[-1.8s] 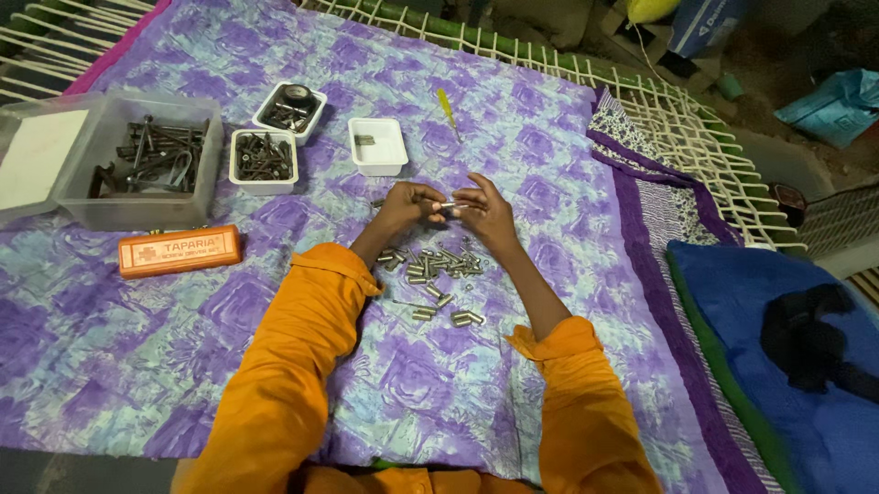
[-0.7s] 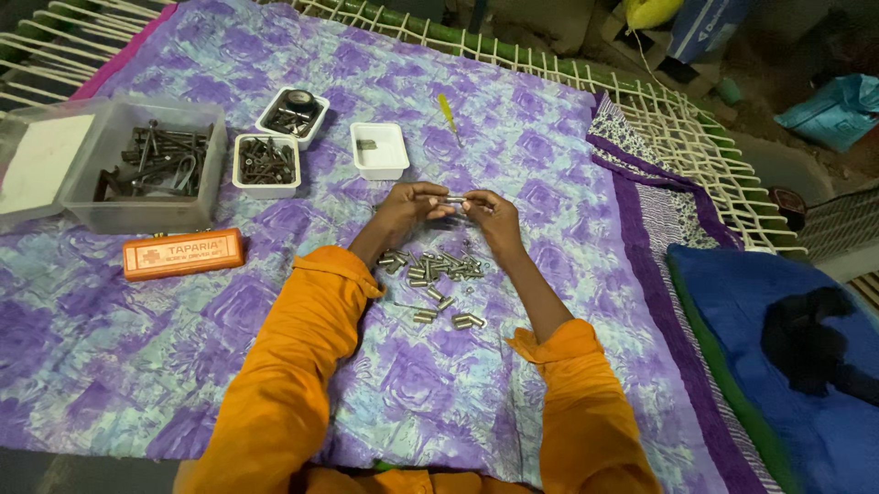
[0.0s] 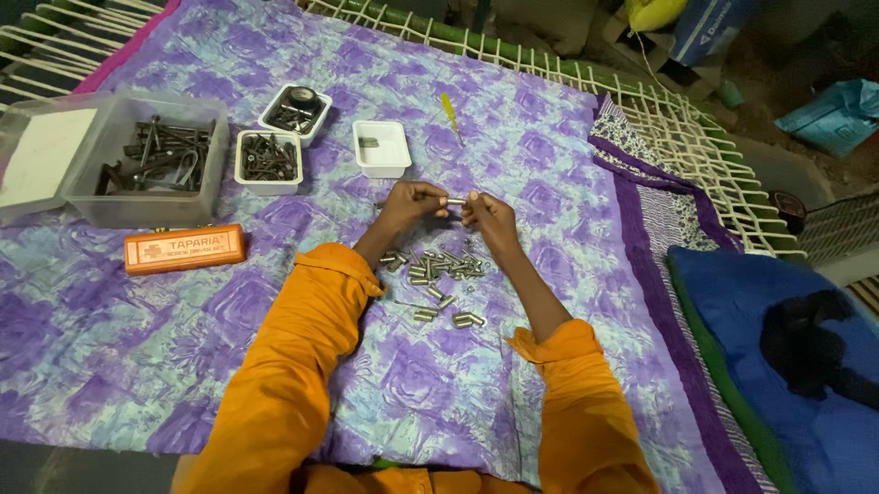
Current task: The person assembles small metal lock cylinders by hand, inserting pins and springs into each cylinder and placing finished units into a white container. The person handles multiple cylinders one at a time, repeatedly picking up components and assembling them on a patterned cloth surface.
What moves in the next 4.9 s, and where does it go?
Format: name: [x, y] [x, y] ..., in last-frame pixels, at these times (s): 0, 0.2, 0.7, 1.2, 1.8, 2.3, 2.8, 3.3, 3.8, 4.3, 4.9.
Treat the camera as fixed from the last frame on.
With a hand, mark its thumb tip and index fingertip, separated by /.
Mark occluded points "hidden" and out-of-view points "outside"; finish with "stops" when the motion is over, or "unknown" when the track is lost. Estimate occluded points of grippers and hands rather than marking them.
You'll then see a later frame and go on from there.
small silver metal cylinder: [456, 202] [454, 200] [453, 200] [454, 200] [455, 205] [455, 203] [451, 200] [456, 204] [452, 203] [455, 198] [385, 135]
left hand: [441, 201]/[444, 197] [439, 199]/[442, 196] [438, 198]/[442, 195] [438, 199]/[442, 195] [442, 209]/[446, 204] [442, 200]/[447, 197] [446, 202]/[452, 200] [449, 202]/[455, 202] [447, 200]/[451, 203] [447, 200]/[449, 197] [344, 133]/[335, 123]
right hand: [473, 193]/[463, 206] [462, 208]/[462, 197] [461, 205]/[459, 197] [462, 197]/[458, 208] [467, 193]/[467, 217] [463, 205]/[470, 210] [456, 200]/[464, 210] [461, 199]/[470, 215] [458, 205]/[463, 207] [464, 189]/[462, 217] [391, 135]/[387, 125]

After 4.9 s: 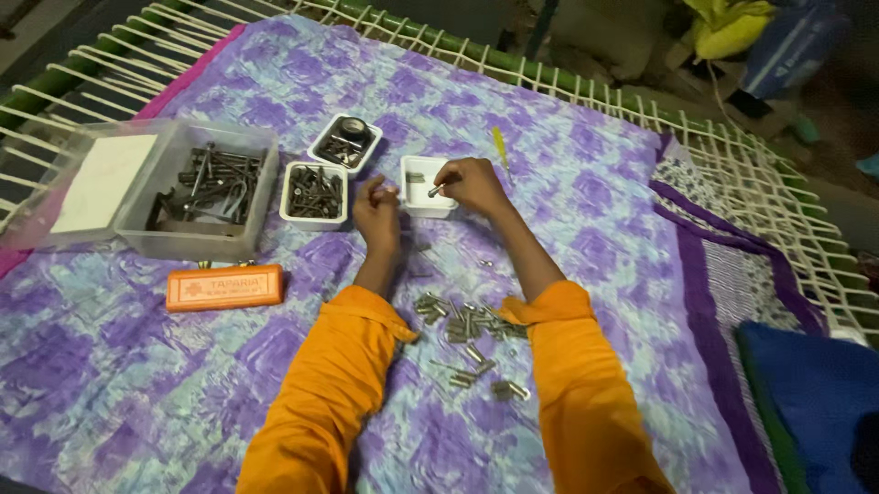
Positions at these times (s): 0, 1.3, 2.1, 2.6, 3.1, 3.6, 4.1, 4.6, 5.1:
small silver metal cylinder: [435, 191] hidden [417, 194] stops
left hand: [394, 188]/[385, 176] [391, 185]/[391, 184] [489, 255]/[481, 250] [493, 327]/[497, 315] [498, 318]/[499, 311] [512, 302]/[511, 293] [534, 291]/[529, 282] [518, 315]/[510, 306] [524, 324]/[518, 311]
right hand: [442, 192]/[439, 181] [412, 175]/[412, 170] [533, 299]/[534, 291] [530, 327]/[525, 316] [530, 334]/[532, 326] [526, 318]/[526, 311] [519, 340]/[519, 321] [525, 322]/[525, 315] [530, 312]/[532, 303]

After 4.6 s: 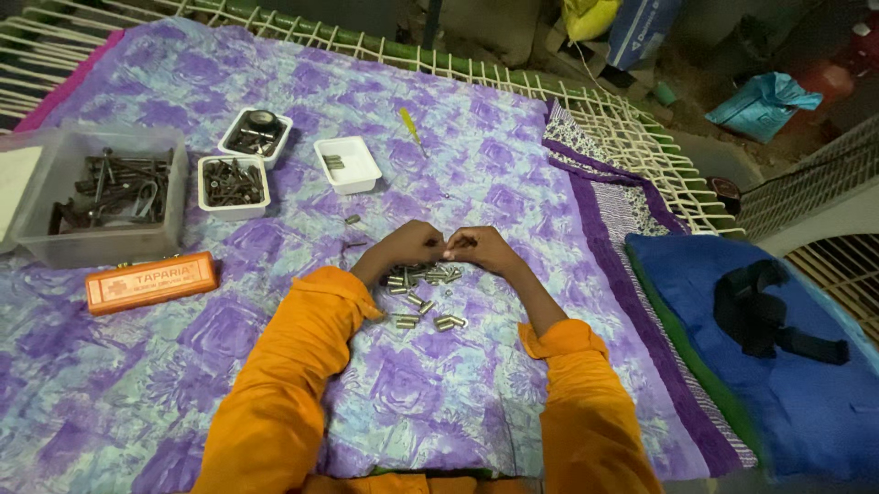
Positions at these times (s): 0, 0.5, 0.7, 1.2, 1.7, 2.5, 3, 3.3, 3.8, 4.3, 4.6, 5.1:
thin metal screw pin: hidden hidden [441, 230] hidden hidden [443, 232] [451, 236] [452, 234] [451, 238] [450, 235] [451, 233] [429, 211]
left hand: [444, 254]/[436, 249] [449, 257]/[442, 247] [450, 247]/[443, 235] [440, 245]/[444, 236] [437, 249]/[443, 244] [438, 233]/[443, 221] [442, 233]/[443, 231] [443, 235]/[447, 236] [443, 240]/[448, 242] [445, 240]/[450, 240] [447, 237]/[449, 239] [425, 216]/[429, 217]
right hand: [450, 256]/[449, 251] [453, 247]/[454, 239] [451, 245]/[451, 242] [489, 278]/[483, 266] [483, 281]/[481, 271] [455, 245]/[452, 238] [458, 238]/[454, 232] [460, 236]/[454, 232] [460, 239]/[455, 237] [461, 233]/[455, 230] [460, 232]/[456, 230] [452, 247]/[452, 241]

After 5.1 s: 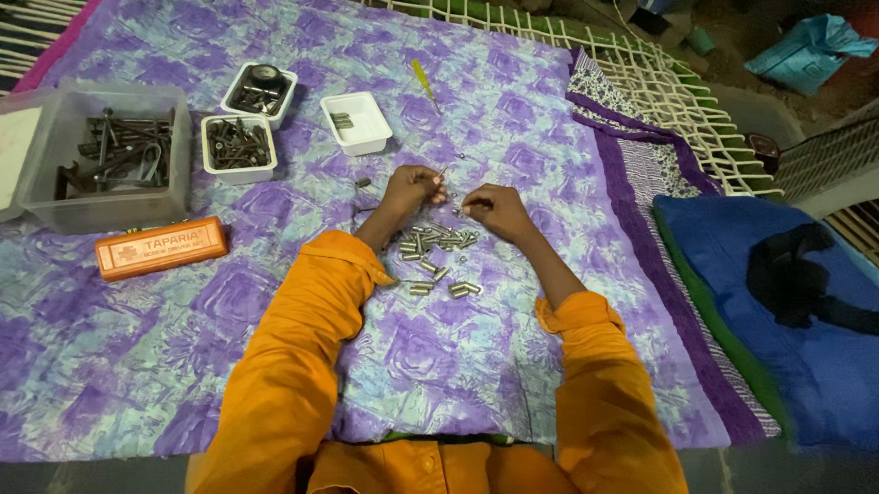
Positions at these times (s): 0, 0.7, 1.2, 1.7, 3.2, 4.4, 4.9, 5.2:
thin metal screw pin: [442, 173] [452, 186] [452, 194] [453, 203] [452, 195] [437, 173] [448, 180] [448, 179]
left hand: [438, 178]/[442, 180] [446, 193]/[447, 194] [453, 204]/[454, 197] [446, 208]/[453, 199] [462, 210]/[459, 199] [434, 175]/[441, 174] [441, 187]/[445, 185] [444, 186]/[446, 184]

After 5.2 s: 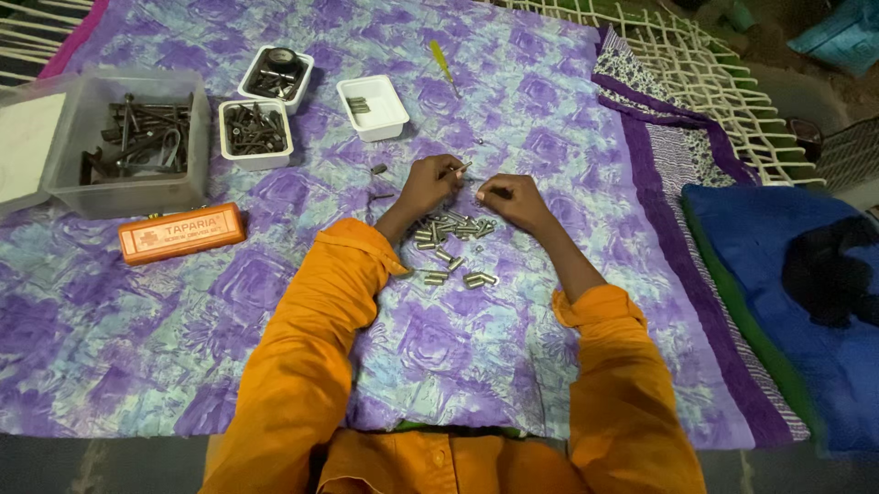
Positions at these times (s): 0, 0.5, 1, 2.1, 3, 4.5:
small silver metal cylinder: [474, 280] [474, 280] [484, 273] [488, 173] [483, 194] [481, 180]
right hand: [479, 198]/[481, 197] [482, 257]/[466, 233] [476, 286]/[476, 274] [488, 172]/[483, 160] [488, 196]/[477, 193] [488, 181]/[483, 174]

